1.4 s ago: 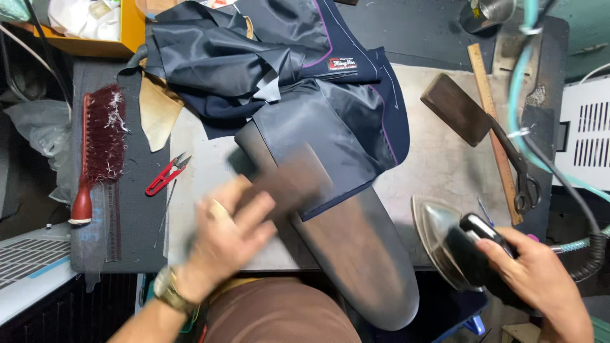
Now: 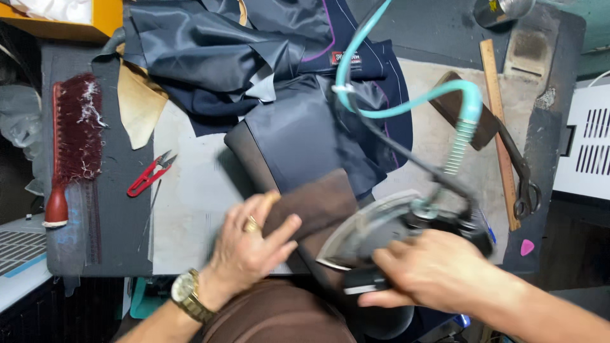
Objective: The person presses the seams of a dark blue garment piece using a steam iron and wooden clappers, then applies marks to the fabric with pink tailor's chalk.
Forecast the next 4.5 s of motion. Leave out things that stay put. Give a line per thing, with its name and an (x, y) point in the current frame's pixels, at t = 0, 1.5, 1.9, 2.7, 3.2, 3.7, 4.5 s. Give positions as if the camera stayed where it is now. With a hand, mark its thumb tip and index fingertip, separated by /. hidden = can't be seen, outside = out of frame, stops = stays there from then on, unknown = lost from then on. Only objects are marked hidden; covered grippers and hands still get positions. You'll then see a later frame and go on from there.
steam iron with black handle: (396, 243) (460, 215) stops
brown wooden clapper block: (307, 205) (280, 115) (279, 120) stops
dark blue lined jacket: (281, 86) (306, 87) (306, 85) (302, 86) (310, 81) (316, 79) (329, 74)
left hand: (295, 239)/(295, 218) (297, 178)/(298, 164) (311, 209)/(314, 207) (310, 212)/(311, 207) (317, 206)/(329, 198) (316, 205)/(349, 196) (335, 212)/(333, 212)
right hand: (364, 304)/(397, 267) (376, 190)/(380, 181) (338, 208)/(341, 191) (313, 211)/(329, 198) (310, 217)/(325, 205) (311, 217)/(329, 205) (312, 220)/(317, 226)

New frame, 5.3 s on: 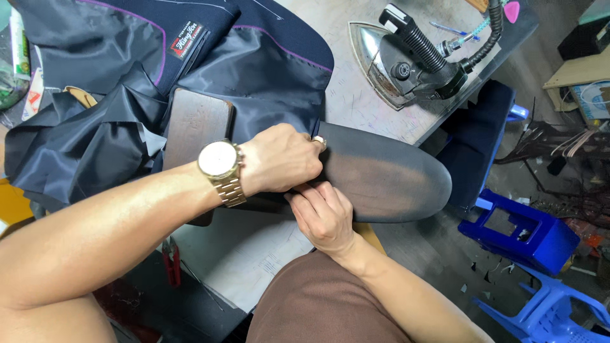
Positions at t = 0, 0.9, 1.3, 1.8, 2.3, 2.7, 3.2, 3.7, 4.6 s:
steam iron with black handle: (408, 63) (408, 63) (408, 63) (408, 63) (408, 63) (466, 100) (350, 186) (371, 196) (348, 183)
dark blue lined jacket: (172, 86) (167, 102) (165, 97) (170, 97) (164, 98) (164, 97) (165, 96) (166, 99) (174, 104)
left hand: (302, 165)/(299, 164) (286, 189)/(295, 159) (286, 191)/(298, 152) (285, 193)/(297, 153) (286, 190)/(299, 152) (273, 163)/(299, 153) (270, 157)/(302, 153) (270, 147)/(294, 139) (267, 222)/(272, 206)
right hand: (292, 196)/(293, 201) (302, 195)/(300, 194) (297, 134)/(308, 112) (348, 104)/(354, 99) (409, 72)/(416, 20) (479, 69)/(474, 60) (335, 222)/(344, 191) (374, 231)/(372, 193) (341, 216)/(348, 178)

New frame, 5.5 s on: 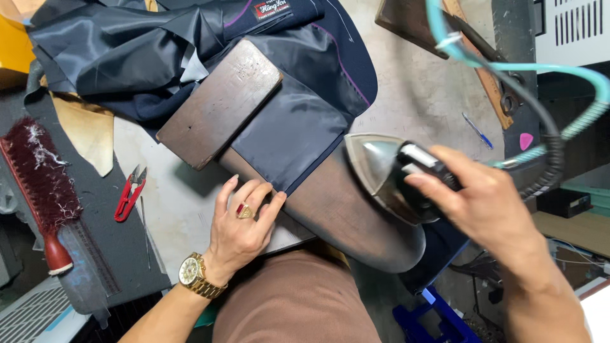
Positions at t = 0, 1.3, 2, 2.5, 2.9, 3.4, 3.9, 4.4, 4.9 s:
steam iron with black handle: (405, 179) (459, 159) (463, 102) (458, 107) stops
brown wooden clapper block: (219, 103) (307, 171) (303, 213) (166, 233) (160, 231) stops
left hand: (269, 201)/(281, 195) (308, 196)/(303, 173) (313, 238)/(307, 215) (210, 222)/(207, 212) (270, 192)/(272, 196) (227, 170)/(236, 173) (182, 144)/(196, 140) (203, 107)/(203, 115) (211, 116)/(206, 124)
right hand: (415, 186)/(423, 149) (471, 127)/(487, 154) (456, 130)/(476, 100) (363, 173)/(350, 167) (378, 167)/(374, 181) (385, 185)/(376, 182) (351, 168)/(352, 158) (292, 238)/(293, 226) (308, 224)/(313, 212)

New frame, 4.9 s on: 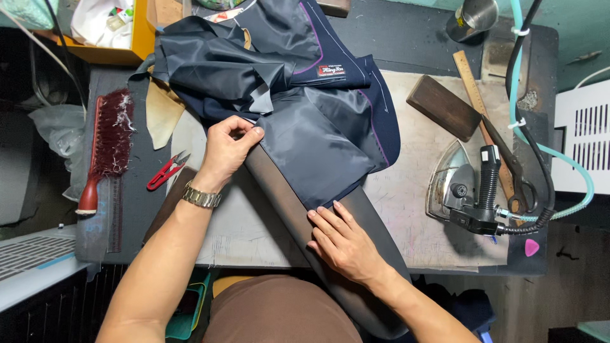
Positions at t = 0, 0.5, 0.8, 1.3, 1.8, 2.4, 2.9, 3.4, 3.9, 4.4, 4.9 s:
steam iron with black handle: (467, 190) (468, 187) (481, 210) (334, 256) (318, 245) (301, 224) (293, 215) (277, 193) (285, 203) (316, 255) (452, 292)
brown wooden clapper block: (170, 205) (170, 205) (170, 205) (170, 205) (170, 205) (170, 205) (170, 205) (170, 205) (170, 205) (170, 205) (188, 205)
left hand: (262, 130)/(256, 134) (261, 127)/(255, 134) (263, 129)/(256, 135) (265, 130)/(258, 131) (261, 130)/(253, 133) (263, 125)/(256, 127) (264, 122)/(257, 124) (264, 122)/(257, 125) (265, 123)/(258, 125) (266, 122)/(256, 126) (214, 220)/(192, 188)
right hand: (309, 240)/(316, 232) (479, 179)/(490, 183) (491, 202)/(498, 199) (327, 275)/(331, 267) (288, 256)/(318, 263) (267, 232)/(299, 245) (257, 222)/(291, 237) (233, 194)/(271, 207) (242, 205)/(279, 220) (286, 269)/(319, 282) (467, 277)/(472, 304)

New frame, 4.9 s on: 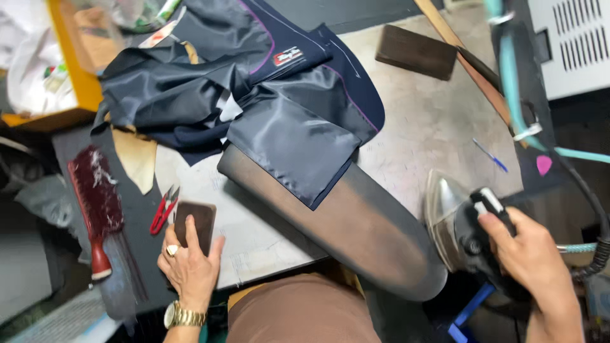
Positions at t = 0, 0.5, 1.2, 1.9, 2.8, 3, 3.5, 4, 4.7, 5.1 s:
steam iron with black handle: (472, 233) (437, 178) (463, 184) (314, 209) (271, 177) (296, 194) (355, 225) (473, 207) (448, 152) (444, 141)
brown wooden clapper block: (193, 233) (282, 185) (213, 248) (206, 249) (206, 249) (206, 249) (206, 249) (206, 246) (290, 176) (239, 154)
left hand: (222, 239)/(189, 218) (296, 214)/(323, 196) (232, 252)/(214, 237) (232, 131)/(226, 141) (230, 130)/(230, 139) (228, 131)/(229, 136) (231, 130)/(227, 141) (233, 246)/(206, 223) (318, 198)/(323, 172) (273, 164)/(268, 132)
right hand: (482, 216)/(494, 240) (436, 155)/(446, 170) (466, 165)/(468, 178) (301, 233)/(321, 210) (240, 188)/(276, 182) (271, 203)/(300, 201) (344, 246)/(374, 238) (479, 187)/(486, 205) (460, 121)/(462, 142) (456, 105)/(454, 128)

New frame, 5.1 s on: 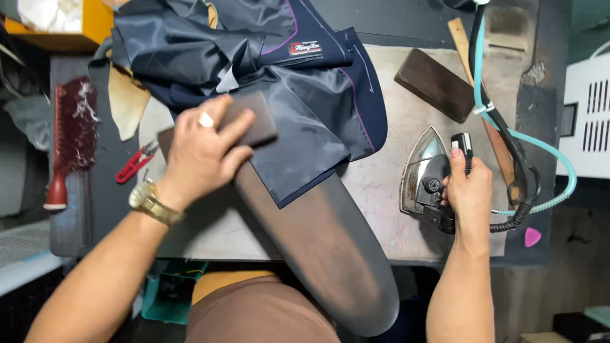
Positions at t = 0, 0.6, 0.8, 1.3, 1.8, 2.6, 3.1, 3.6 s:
steam iron with black handle: (437, 181) (438, 149) (446, 145) stops
brown wooden clapper block: (221, 129) (210, 223) (162, 210) stops
dark blue lined jacket: (257, 74) (257, 74) (257, 74) (257, 74) (253, 65) (256, 55) (262, 62) (260, 62)
left hand: (252, 150)/(253, 115) (223, 236)/(206, 218) (185, 214)/(164, 192) (196, 113)/(212, 116) (217, 101)/(216, 106) (263, 86)/(268, 81) (256, 75)/(260, 66) (257, 73)/(259, 68)
right hand: (457, 148)/(448, 171) (453, 112)/(449, 127) (474, 116)/(485, 111) (374, 238)/(376, 227) (280, 216)/(288, 196) (347, 108)/(347, 89) (367, 79)/(374, 68) (367, 64)/(380, 59)

